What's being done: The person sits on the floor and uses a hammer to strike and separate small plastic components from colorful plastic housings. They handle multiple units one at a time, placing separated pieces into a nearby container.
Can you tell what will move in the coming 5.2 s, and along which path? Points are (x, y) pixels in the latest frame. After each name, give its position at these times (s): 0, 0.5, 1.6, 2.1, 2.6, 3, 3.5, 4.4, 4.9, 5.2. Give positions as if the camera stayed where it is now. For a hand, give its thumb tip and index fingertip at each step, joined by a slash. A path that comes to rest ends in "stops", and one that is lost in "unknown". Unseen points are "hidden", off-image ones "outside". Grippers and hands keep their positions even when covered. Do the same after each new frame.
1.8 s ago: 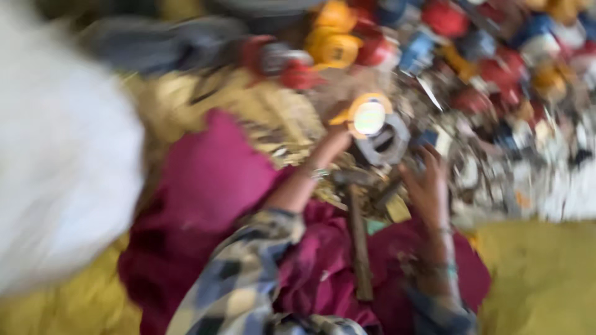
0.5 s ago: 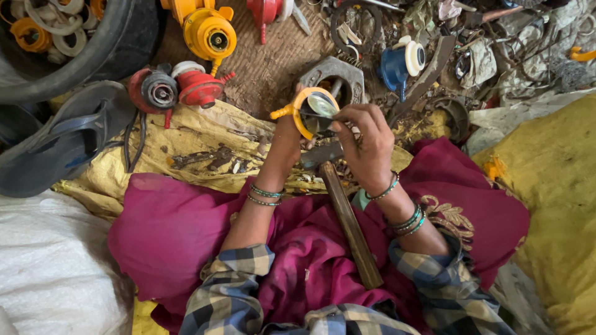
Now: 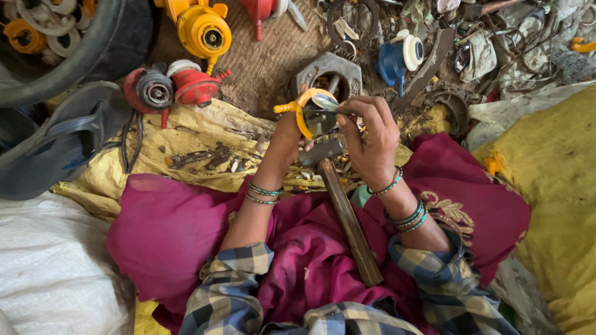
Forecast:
yellow gas regulator housing: (312, 112) (331, 132) (300, 136) (298, 159) (287, 194) (262, 129) (262, 171) (138, 119) (162, 139) (191, 144)
round metal and rubber diaphragm: (324, 108) (347, 105) (314, 148) (313, 179) (294, 230) (287, 135) (281, 182) (250, 191) (231, 196) (256, 229)
left hand: (300, 90)/(323, 106) (323, 99)/(343, 122) (299, 124)/(303, 110) (300, 125)/(310, 134) (258, 152)/(267, 162) (223, 140)/(263, 99) (237, 166)/(271, 157) (87, 106)/(128, 103) (96, 132)/(121, 114) (139, 130)/(164, 119)
right hand: (341, 114)/(347, 106) (360, 96)/(366, 85) (326, 143)/(335, 117) (306, 177)/(311, 166) (256, 221)/(267, 215) (301, 128)/(286, 133) (281, 171)/(275, 172) (122, 288)/(126, 287) (238, 212)/(240, 193) (249, 236)/(247, 209)

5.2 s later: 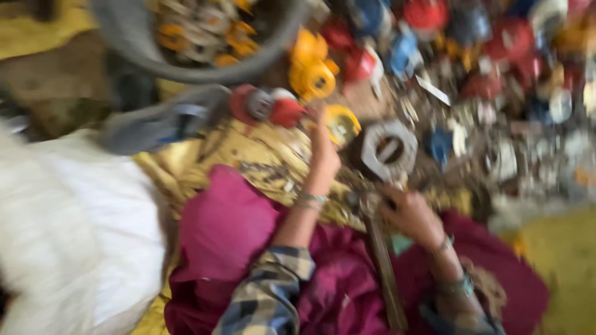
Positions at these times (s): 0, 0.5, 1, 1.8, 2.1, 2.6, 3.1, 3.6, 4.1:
yellow gas regulator housing: (339, 125) (303, 116) (323, 123) (347, 153) (343, 158) (325, 146) (319, 138) stops
long curved metal blade: (429, 160) (429, 160) (429, 160) (429, 160) (429, 160) (426, 167) (424, 158) (396, 135) (349, 128)
left hand: (314, 102)/(325, 103) (304, 94)/(311, 99) (294, 102)/(324, 109) (329, 127)/(345, 139) (326, 128)/(340, 141) (301, 119)/(319, 124) (293, 121)/(308, 127) (297, 124)/(312, 129) (298, 125)/(315, 131)
right hand: (374, 200)/(375, 181) outside (370, 170)/(373, 160) (362, 164)/(365, 150) (362, 164)/(355, 157) (395, 172)/(410, 167) (383, 180)/(401, 181) (376, 181)/(381, 181) (351, 182)/(362, 179)

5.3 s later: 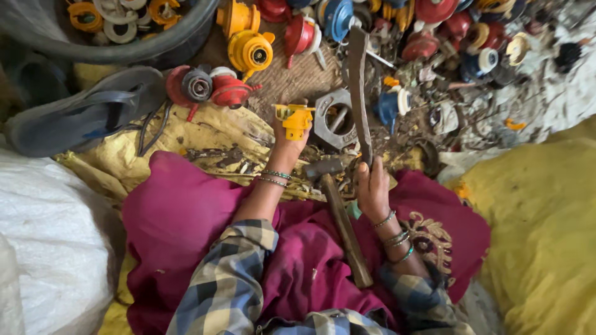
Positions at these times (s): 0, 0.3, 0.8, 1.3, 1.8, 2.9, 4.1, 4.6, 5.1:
yellow gas regulator housing: (294, 120) (289, 123) (298, 122) (301, 119) (299, 122) (317, 118) (308, 113) (309, 117) (308, 118)
long curved metal blade: (359, 93) (354, 93) (333, 101) (353, 114) (378, 114) (341, 136) (359, 115) (375, 118) (376, 114)
left hand: (280, 92)/(302, 97) (279, 93)/(302, 101) (270, 104)/(286, 111) (276, 110)/(289, 115) (277, 107)/(287, 115) (314, 117)/(315, 100) (298, 111)/(296, 119) (297, 113)/(296, 123) (294, 114)/(291, 122)
right hand: (362, 164)/(365, 161) (357, 167)/(357, 167) (350, 172)/(356, 167) (365, 178)/(371, 183) (379, 189)/(383, 191) (348, 182)/(349, 189) (357, 180)/(359, 180) (373, 174)/(374, 173) (372, 177)/(369, 182)

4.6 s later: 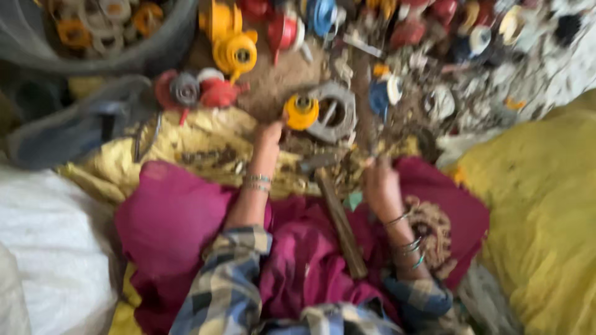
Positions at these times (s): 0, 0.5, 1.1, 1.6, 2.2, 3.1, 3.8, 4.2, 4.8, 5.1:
long curved metal blade: (365, 107) (364, 103) (377, 95) (390, 74) (357, 70) (362, 74) (348, 82) (328, 92) (350, 82) (345, 90)
right hand: (368, 164)/(369, 163) (366, 167)/(364, 172) (367, 173)/(371, 168) (369, 150)/(370, 150) (353, 144)/(357, 147) (347, 144)/(348, 147) (346, 146)/(350, 147) (333, 145)/(338, 148) (343, 153)/(344, 149) (342, 134)/(343, 139)

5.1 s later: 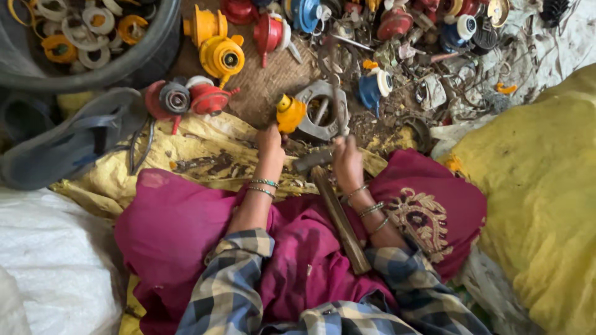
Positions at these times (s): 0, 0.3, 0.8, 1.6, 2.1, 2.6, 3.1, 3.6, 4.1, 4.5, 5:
yellow gas regulator housing: (290, 114) (287, 111) (263, 89) hidden hidden hidden hidden hidden hidden hidden hidden
long curved metal blade: (336, 88) (415, 85) (360, 128) (392, 114) stops
blue gas regulator with white cap: (373, 87) (373, 87) (373, 87) (373, 87) (373, 87) (372, 89) (373, 85) (325, 104) (320, 109) (293, 99) (246, 30)
left hand: (275, 116)/(280, 120) (272, 109)/(278, 115) (230, 91)/(246, 98) (132, 102)/(133, 78) (285, 91)/(291, 95) (298, 116)/(301, 117) (306, 117)/(305, 115) (333, 136)/(308, 80) (319, 127)/(307, 93) (283, 91)/(285, 93) (254, 81)/(242, 59)
right hand: (337, 132)/(338, 137) (378, 118)/(384, 119) (362, 106)/(376, 88) (391, 98)/(399, 83) (397, 65)/(405, 50) (363, 87)/(390, 64) (366, 88)/(387, 65) (336, 116)/(333, 85) (326, 127)/(336, 89) (334, 104)/(327, 94) (323, 120)/(320, 107)

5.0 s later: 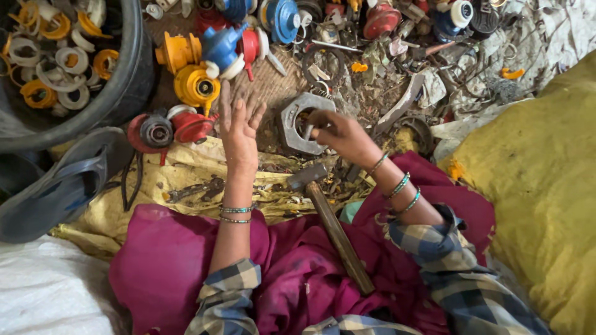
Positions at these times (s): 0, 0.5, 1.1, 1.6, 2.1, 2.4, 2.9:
blue gas regulator with white cap: (223, 50) (249, 85) (242, 86) (212, 59) (218, 41) stops
left hand: (237, 103)/(224, 79) (241, 104)/(227, 85) (264, 92)/(217, 74) (222, 73)/(188, 62) (223, 73)/(199, 52) (230, 75)/(214, 57) (247, 80)/(242, 66)
right hand: (315, 133)/(311, 119) (308, 155)/(307, 132) (317, 156)/(314, 141) stops

